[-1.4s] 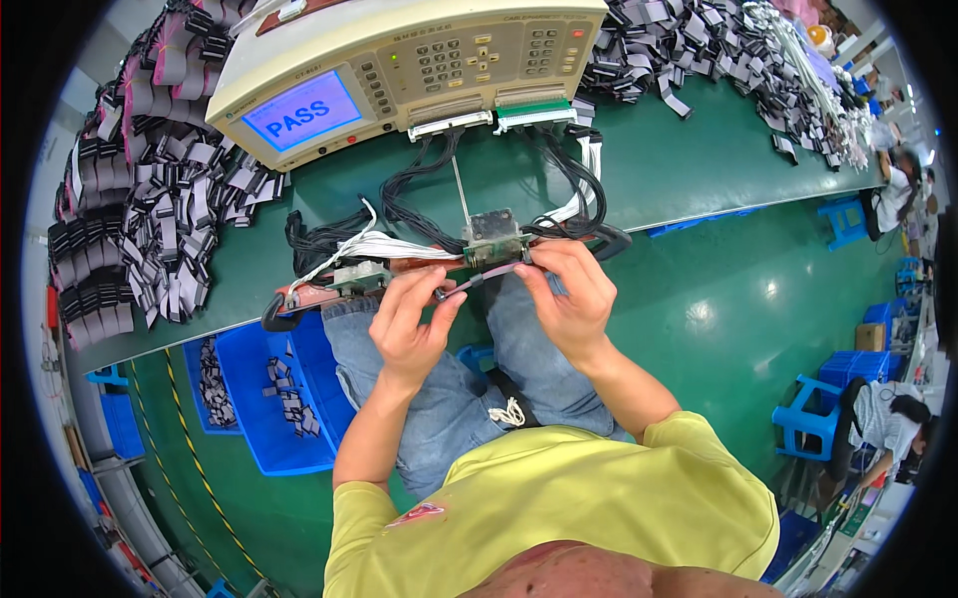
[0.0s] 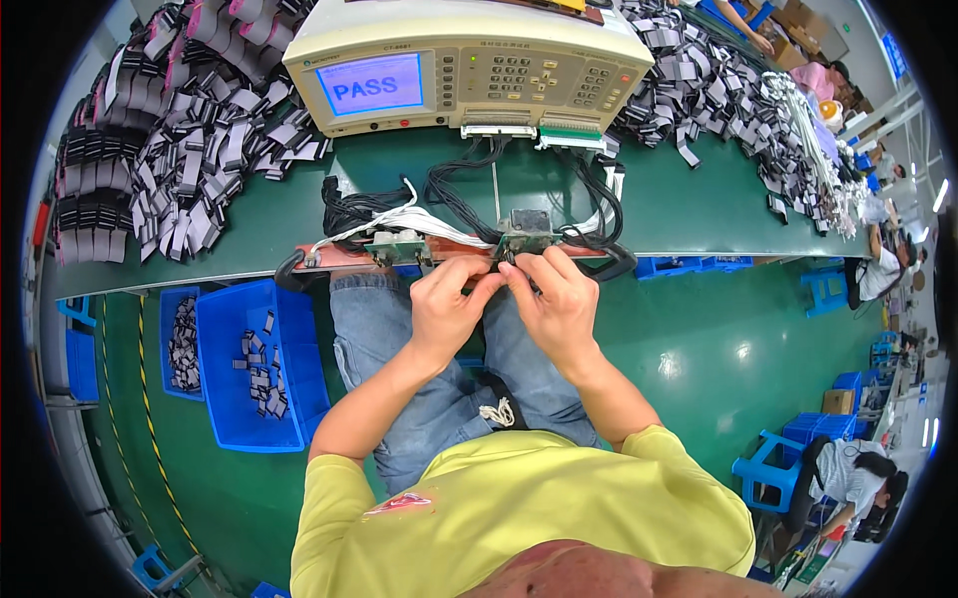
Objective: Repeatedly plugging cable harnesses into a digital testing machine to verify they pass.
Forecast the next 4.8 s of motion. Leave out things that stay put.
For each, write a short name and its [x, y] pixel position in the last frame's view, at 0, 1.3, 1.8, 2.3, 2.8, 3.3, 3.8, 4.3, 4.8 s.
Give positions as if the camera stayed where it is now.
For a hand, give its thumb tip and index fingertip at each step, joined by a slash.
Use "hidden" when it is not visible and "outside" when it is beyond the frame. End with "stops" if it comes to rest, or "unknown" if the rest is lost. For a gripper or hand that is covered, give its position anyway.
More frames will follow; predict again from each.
grey ribbon cable with black connectors: [504, 265] [531, 276] [510, 277] [528, 275] [542, 270] [526, 275] [489, 394] [734, 151] [737, 155]
grey ribbon cable with black connectors: hidden hidden hidden hidden hidden hidden hidden [272, 142] [248, 156]
left hand: [496, 274]/[486, 266] [339, 153]/[321, 174] [308, 151]/[292, 142] [310, 157]/[307, 144] [341, 130]/[334, 127] [335, 130]/[325, 125] [297, 154]/[293, 143] [270, 149]/[267, 144] [235, 151]/[238, 153]
right hand: [507, 269]/[520, 266] [523, 274]/[542, 259] [523, 271]/[533, 260] [511, 283]/[526, 266] [564, 247]/[569, 232] [552, 252]/[569, 246] [499, 391]/[526, 398] [714, 157]/[727, 147] [696, 168]/[711, 156]

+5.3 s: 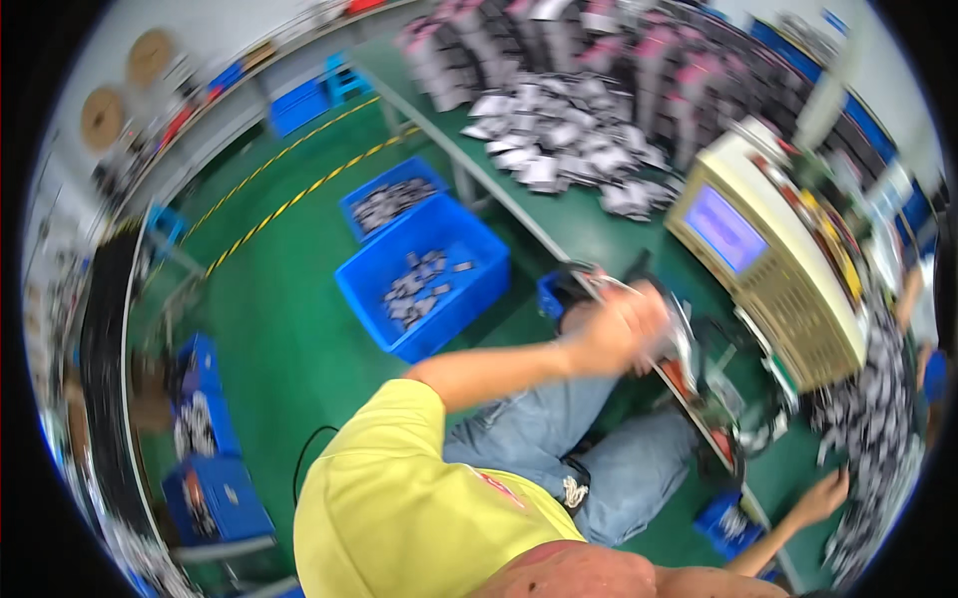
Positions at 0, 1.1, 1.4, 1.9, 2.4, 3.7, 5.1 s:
grey ribbon cable with black connectors: [659, 321] [623, 433] [632, 441] [657, 421] [660, 418] [675, 414] [679, 410]
left hand: [665, 318]/[655, 333] [617, 442]/[622, 429] [617, 427]/[627, 412] [627, 411]/[642, 396] [636, 404]/[651, 390] [648, 409]/[669, 385] [656, 401]/[670, 380]
right hand: [834, 474]/[843, 470] [628, 455]/[641, 445] [639, 460]/[652, 450] [666, 442]/[684, 438] [673, 438]/[692, 431] [687, 434]/[709, 424] [694, 429]/[707, 432]

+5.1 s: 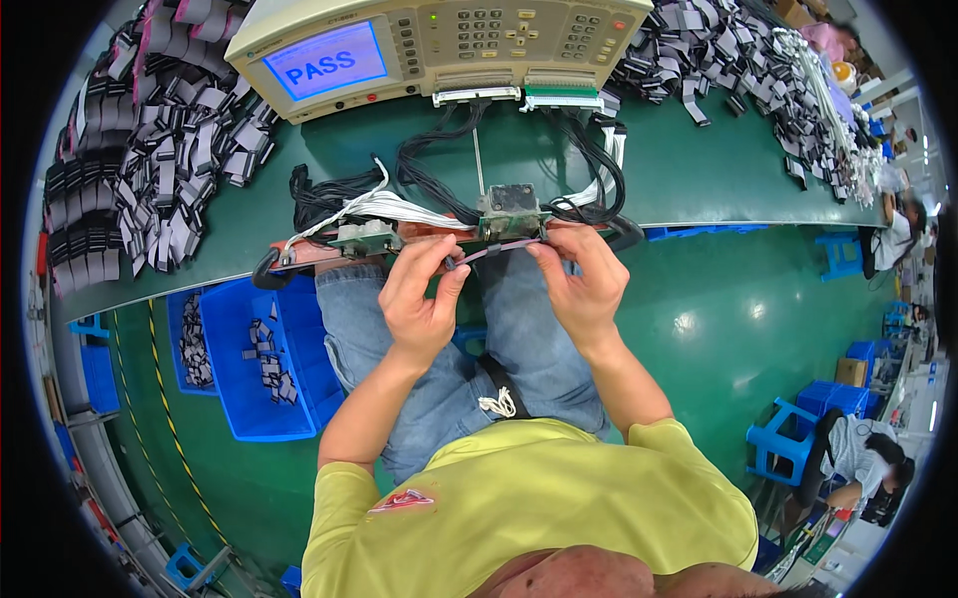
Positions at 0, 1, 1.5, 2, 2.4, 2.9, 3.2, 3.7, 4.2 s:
grey ribbon cable with black connectors: hidden hidden hidden hidden hidden [260, 157] [225, 157] [235, 170] [230, 194]
left hand: [465, 264]/[451, 237] [495, 260]/[482, 239] [491, 254]/[479, 240] [491, 253]/[482, 245] [492, 250]/[479, 251] [269, 167]/[251, 151] [228, 161]/[217, 156] [208, 165]/[214, 163] [215, 170]/[205, 166]
right hand: [535, 243]/[552, 235] [494, 260]/[513, 251] [495, 249]/[508, 249] [500, 247]/[514, 247] [496, 243]/[519, 236] [521, 267]/[529, 246] [520, 259]/[526, 241] [515, 259]/[526, 243] [490, 268]/[513, 261]

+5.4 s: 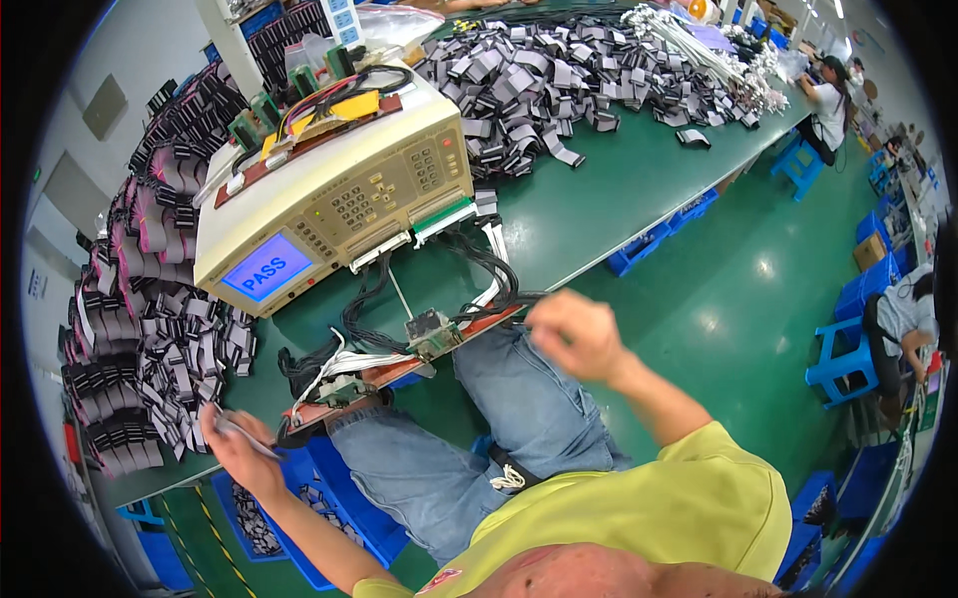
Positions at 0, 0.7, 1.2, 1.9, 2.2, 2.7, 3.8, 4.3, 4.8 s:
grey ribbon cable with black connectors: [245, 435] [460, 404] [454, 419] [441, 380] [428, 366] [426, 357] [412, 371] [418, 364] [406, 365]
left hand: [239, 427]/[221, 398] [450, 416]/[444, 387] [451, 435]/[434, 406] [432, 395]/[415, 394] [424, 381]/[405, 371] [426, 379]/[408, 368] [442, 370]/[425, 362] [444, 365]/[430, 356] [433, 360]/[422, 353]
right hand: [535, 332]/[534, 315] [498, 382]/[486, 359] [494, 406]/[484, 385] [480, 384]/[478, 363] [472, 348]/[475, 330] [468, 342]/[477, 329] [434, 368]/[443, 364] [439, 362]/[446, 359] [430, 355]/[444, 355]

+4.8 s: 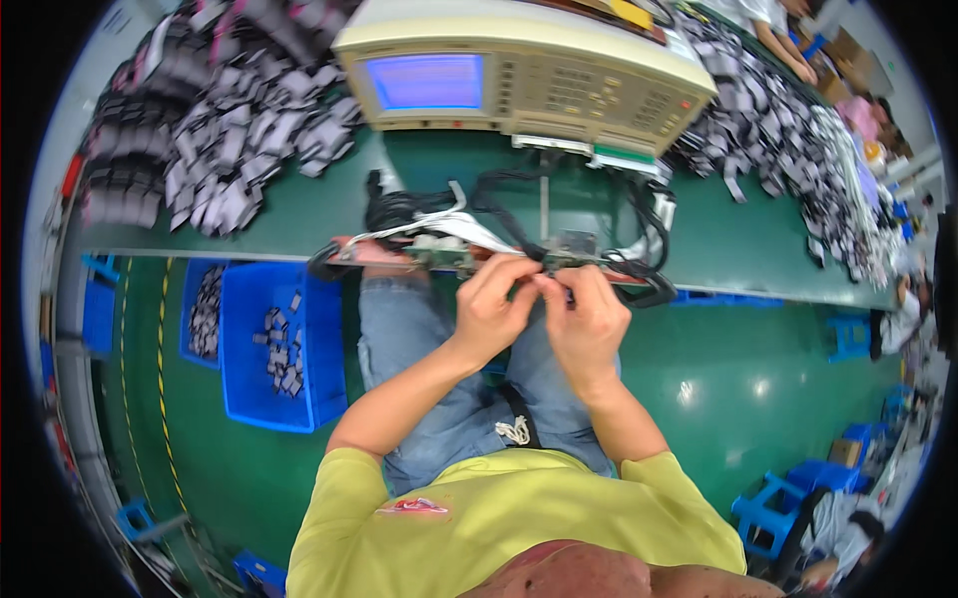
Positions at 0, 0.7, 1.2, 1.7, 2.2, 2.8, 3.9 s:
grey ribbon cable with black connectors: [545, 275] [560, 291] [565, 290] [562, 292] [558, 287] [752, 216] [769, 221]
grey ribbon cable with black connectors: hidden [319, 166] [320, 165] [295, 166] [295, 162] [298, 169] [551, 341]
left hand: [538, 280]/[536, 267] [334, 173]/[319, 159] [310, 181]/[314, 156] [301, 162]/[290, 163] [300, 164]/[295, 166] [303, 164]/[298, 165] [516, 358]/[526, 322]
right hand: [548, 275]/[562, 283] [570, 295]/[577, 289] [571, 300]/[580, 290] [559, 302]/[580, 299] [555, 305]/[576, 327] [747, 223]/[757, 219] [584, 336]/[584, 323]

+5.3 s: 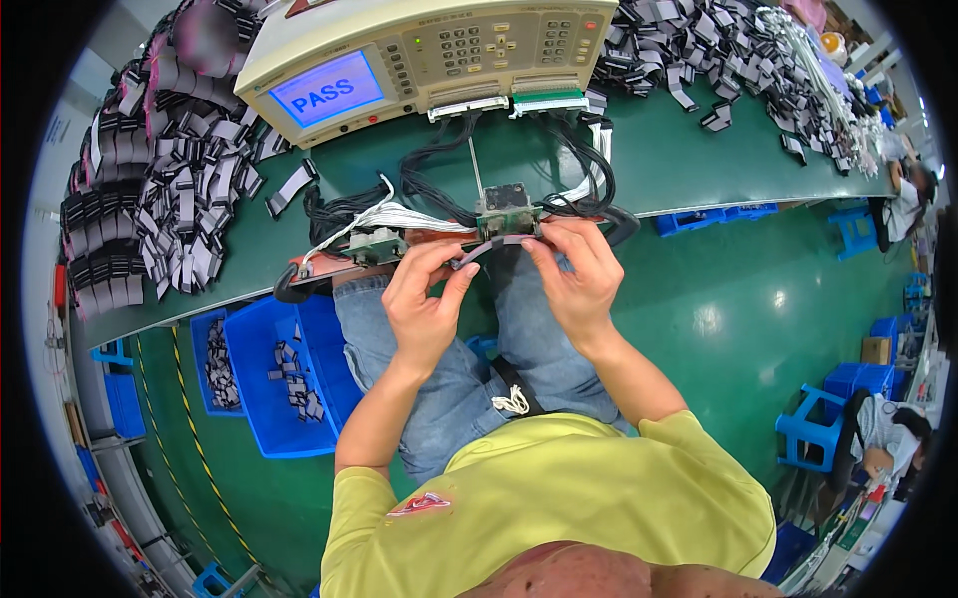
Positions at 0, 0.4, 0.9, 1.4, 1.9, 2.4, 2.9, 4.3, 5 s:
grey ribbon cable with black connectors: [495, 244] [497, 240] [483, 267] [486, 244] [485, 241] [489, 240] [511, 251] [511, 240] [497, 239]
grey ribbon cable with black connectors: [290, 187] [290, 187] [290, 187] [290, 187] [290, 187] [290, 187] [290, 187] [250, 186] [253, 183]
left hand: [472, 267]/[457, 246] [473, 267]/[458, 246] [476, 281]/[468, 260] [487, 256]/[475, 239] [488, 251]/[477, 245] [488, 242]/[472, 243] [330, 204]/[322, 200] [255, 185]/[234, 176] [263, 192]/[249, 189]
right hand: [532, 241]/[546, 228] [533, 234]/[547, 225] [495, 274]/[510, 247] [489, 253]/[502, 252] [493, 249]/[504, 247] [495, 240]/[511, 238] [518, 269]/[536, 246] [512, 259]/[534, 252] [505, 256]/[539, 257]

